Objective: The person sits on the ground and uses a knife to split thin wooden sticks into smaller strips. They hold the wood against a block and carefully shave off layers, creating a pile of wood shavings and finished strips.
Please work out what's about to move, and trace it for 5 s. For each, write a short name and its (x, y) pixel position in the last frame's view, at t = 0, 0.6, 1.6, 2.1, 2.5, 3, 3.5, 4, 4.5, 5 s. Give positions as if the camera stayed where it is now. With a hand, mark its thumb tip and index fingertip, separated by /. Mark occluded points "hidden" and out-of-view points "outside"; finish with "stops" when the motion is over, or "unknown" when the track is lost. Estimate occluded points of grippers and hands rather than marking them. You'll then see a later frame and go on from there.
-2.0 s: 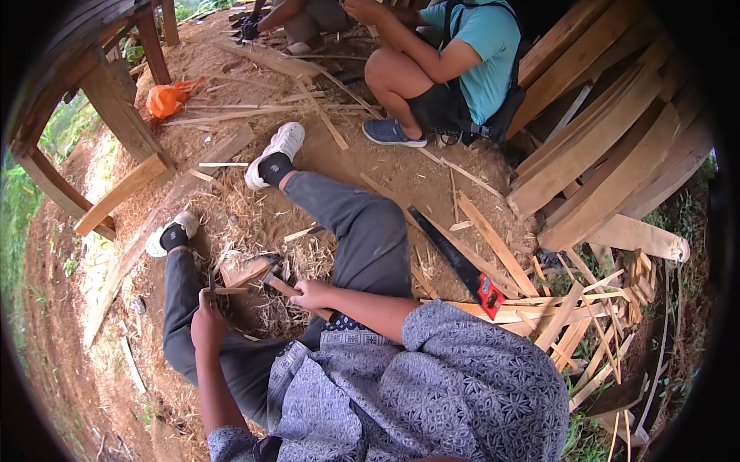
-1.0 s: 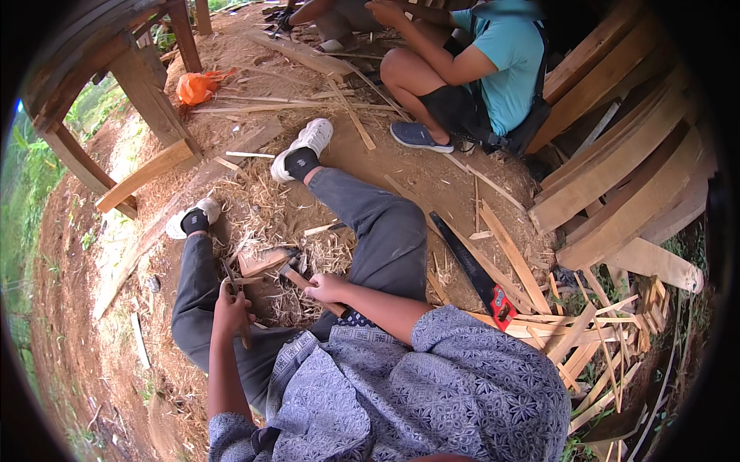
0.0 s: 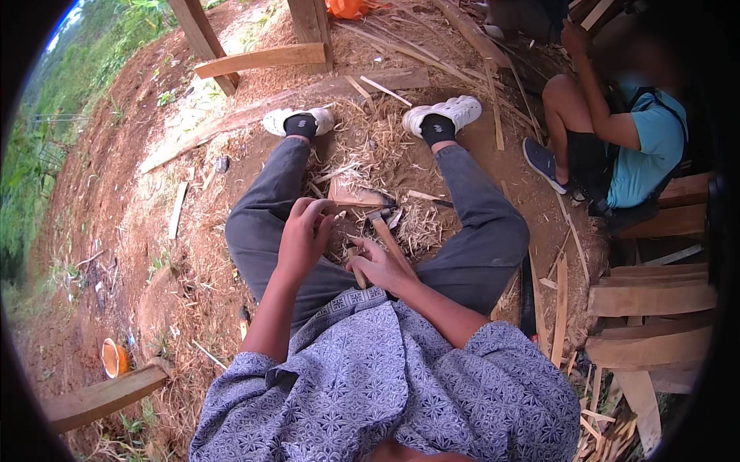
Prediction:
wooden-handled claw hammer: (391, 245) (391, 245) (391, 245) (391, 245) (391, 245) (391, 245) (399, 237) (402, 191) (383, 182) (398, 203)
wooden-handled knife: (350, 254) (356, 236) (376, 245) (371, 243) (361, 223) (339, 215) (320, 191) (321, 190) (328, 187) (325, 225)
thin wooden stick: (353, 204) (348, 200) (341, 218) (337, 217) (337, 209) (348, 217) (340, 191) (338, 193) (342, 191) (328, 205)
left hand: (331, 216)/(329, 202) (333, 214)/(335, 206) (358, 252)/(360, 243) (359, 259)/(362, 248) (341, 219)/(332, 210) (341, 217)/(339, 217) (322, 196)/(313, 201) (319, 193)/(313, 197) (325, 193)/(319, 196) (324, 227)/(314, 227)
right hand: (352, 257)/(351, 242) (362, 247)/(353, 237) (380, 247)/(380, 244) (376, 246)/(379, 243) (359, 223)/(361, 224) (346, 222)/(351, 220) (387, 240)/(391, 238) (394, 192)/(390, 196) (374, 184)/(370, 184) (390, 209)/(387, 213)

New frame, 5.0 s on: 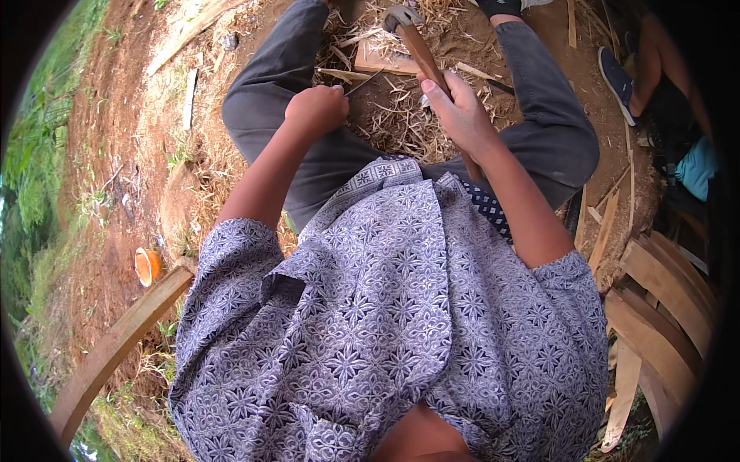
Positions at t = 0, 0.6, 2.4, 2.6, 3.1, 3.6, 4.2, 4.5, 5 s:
wooden-handled claw hammer: (435, 79) (412, 110) (401, 92) (401, 92) (401, 92) (401, 92) (401, 92) (411, 114) (433, 97)
wooden-handled knife: (345, 97) (367, 98) (413, 142) (413, 142) (413, 145) (388, 102) (348, 99) (314, 83) (338, 86)
thin wooden stick: (345, 75) (316, 69) (393, 117) (392, 118) (392, 121) (378, 105) (359, 77) (349, 78) (363, 78)
left hand: (342, 100)/(331, 99) (374, 107)/(364, 93) (392, 158)/(398, 146) (392, 165)/(399, 152) (393, 167)/(400, 154) (390, 115)/(370, 102) (348, 119)/(339, 103) (316, 92)/(305, 86) (337, 95)/(330, 89)
right hand: (425, 84)/(421, 88) (408, 100)/(407, 98) (421, 144)/(424, 141) (418, 144)/(422, 141) (418, 147)/(420, 143) (386, 96)/(390, 102) (374, 90)/(383, 92) (394, 116)/(409, 101) (431, 89)/(427, 86)

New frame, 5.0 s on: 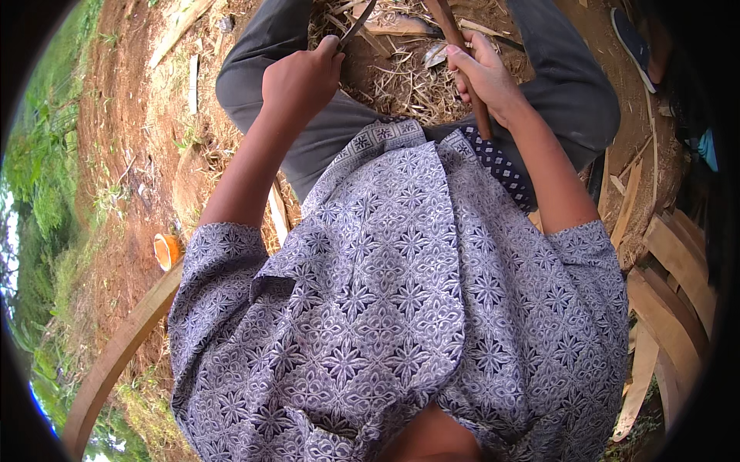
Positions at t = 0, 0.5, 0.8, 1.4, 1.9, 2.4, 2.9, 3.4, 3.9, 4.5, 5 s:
wooden-handled claw hammer: (456, 46) (448, 45) (451, 66) (457, 60) (442, 62) (448, 65) (468, 81) (469, 88) stops
wooden-handled knife: (340, 47) (364, 38) (367, 41) (361, 40) (365, 38) (369, 41) (378, 85) (435, 69) (455, 66) (422, 86) (420, 99)
thin wooden stick: (368, 36) (378, 34) (381, 36) (377, 36) (380, 32) (382, 34) (325, 59) (325, 59) (337, 57) (373, 79) (382, 83)
left hand: (340, 57)/(331, 52) (346, 57)/(347, 49) (344, 60)/(349, 51) (339, 57)/(346, 48) (347, 56)/(348, 47) (350, 62)/(349, 54) (373, 98)/(368, 86) (413, 107)/(405, 68) (318, 68)/(312, 63) (368, 109)/(366, 101) (381, 113)/(370, 110)
right hand: (451, 45)/(446, 42) (470, 50)/(443, 54) (470, 65)/(447, 70) (458, 78)/(439, 81) (447, 74)/(432, 75) (445, 80)/(435, 85) (456, 84)/(460, 79) (432, 65)/(418, 71) (451, 67)/(442, 66) (419, 89)/(412, 78) (422, 100)/(421, 98)

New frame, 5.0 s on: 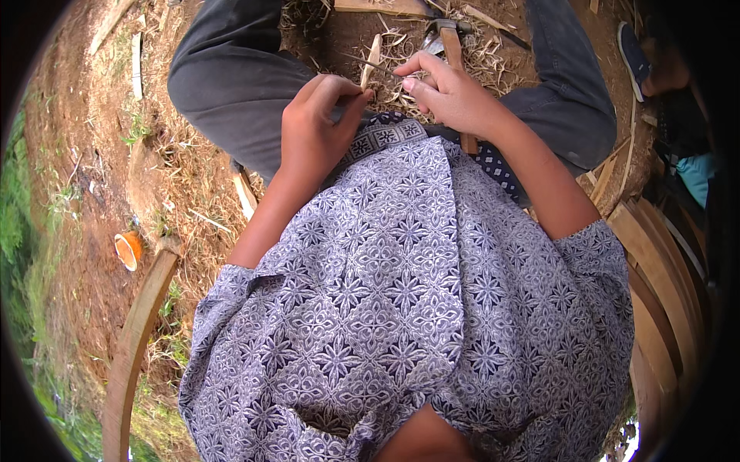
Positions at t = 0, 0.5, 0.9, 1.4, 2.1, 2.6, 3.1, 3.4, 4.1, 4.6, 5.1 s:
wooden-handled claw hammer: (457, 69) (457, 69) (457, 69) (457, 69) (436, 71) (502, 67) (478, 60) (472, 71) (464, 71) stops
wooden-handled knife: (404, 80) (395, 85) (390, 78) (387, 41) (322, 50) (320, 34) (329, 36) (337, 41) (333, 40) (328, 41) (353, 71)
thin wooden stick: (370, 65) (380, 63) (373, 65) (388, 76) (363, 23) (359, 16) (363, 16) (370, 20) (368, 18) (364, 18) (308, 52)
left hand: (365, 96)/(354, 93) (380, 93)/(364, 95) (371, 84)/(356, 89) (390, 85)/(362, 73) (321, 69)/(310, 64) (311, 54)/(303, 47) (318, 56)/(306, 53) (326, 58)/(310, 57) (323, 59)/(306, 57) (318, 60)/(301, 59) (346, 91)/(329, 88)
right hand: (407, 82)/(403, 77) (398, 90)/(403, 88) (393, 82)/(397, 78) (391, 31)/(374, 32) (414, 56)/(430, 42) (490, 47)/(461, 32) (459, 67)/(446, 36) (459, 83)/(446, 52) (442, 76)/(432, 49) (432, 75)/(424, 49) (435, 62)/(433, 56)

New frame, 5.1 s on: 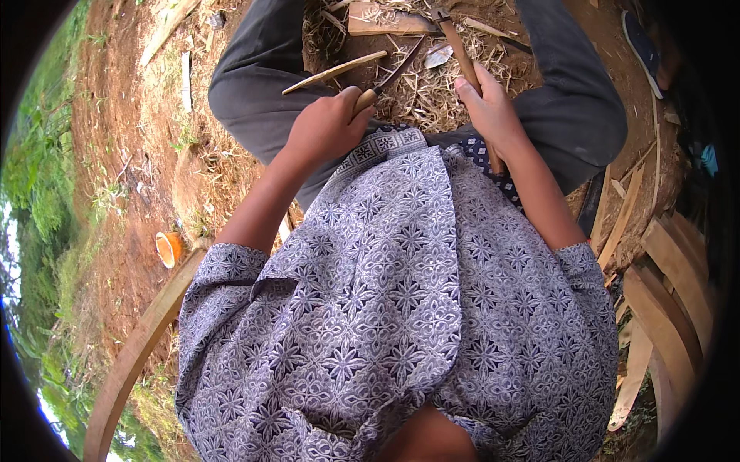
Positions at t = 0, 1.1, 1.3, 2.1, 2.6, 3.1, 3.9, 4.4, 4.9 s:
wooden-handled claw hammer: (472, 81) (455, 82) stops
wooden-handled knife: (377, 90) (460, 68) (456, 83) (433, 92) (432, 111) (425, 127) (444, 134) (440, 130) (430, 100)
thin wooden stick: (334, 73) (341, 69) (355, 70) (371, 85) (391, 88) (401, 97) (411, 99) (410, 97) (410, 93)
left hand: (371, 109)/(356, 107) (302, 82)/(299, 76) (332, 91)/(325, 88) (352, 105)/(346, 100) (385, 120)/(377, 114) (407, 136)/(401, 128) (418, 143)/(411, 136) (419, 140)/(413, 134) (417, 132)/(414, 125)
right hand: (455, 79)/(456, 74) (455, 66)/(442, 60) (449, 82)/(441, 66) (432, 94)/(417, 73) (431, 113)/(421, 103) (431, 131)/(434, 126) (447, 137)/(450, 139) (445, 135)/(451, 132) (432, 105)/(436, 105)

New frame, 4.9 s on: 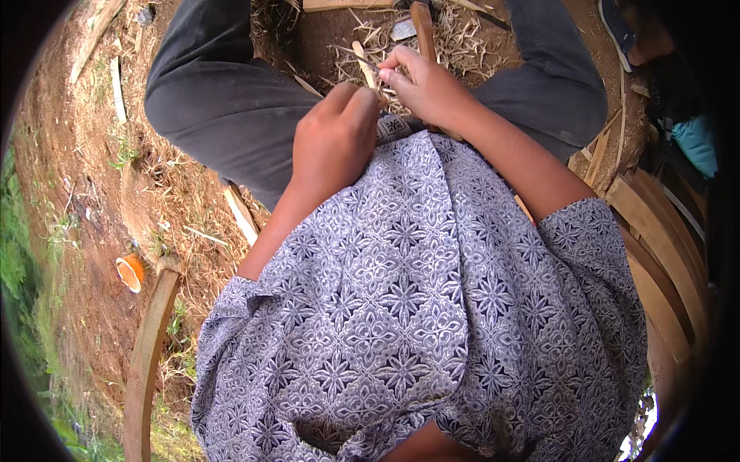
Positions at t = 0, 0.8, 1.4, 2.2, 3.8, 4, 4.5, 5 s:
wooden-handled claw hammer: (428, 49) (428, 49) (428, 49) (426, 48) (429, 69) (460, 69) (422, 66) (419, 65)
wooden-handled knife: (383, 73) (390, 94) (364, 57) (270, 42) (292, 41) (298, 43) (299, 40) (306, 43)
thin wooden stick: (367, 69) (366, 75) (344, 27) (303, 21) (321, 21) (321, 20) (319, 18) (325, 15)
left hand: (378, 111)/(375, 104) (375, 110)/(370, 108) (349, 65)/(325, 61) (273, 57)/(265, 48) (297, 53)/(288, 49) (300, 57)/(291, 53) (304, 52)/(294, 48) (309, 52)/(299, 47)
right hand: (386, 78)/(390, 77) (392, 95)/(398, 87) (358, 49)/(358, 43) (395, 31)/(401, 24) (400, 70)/(400, 58) (410, 63)/(408, 47) (405, 75)/(406, 66) (408, 76)/(410, 65)

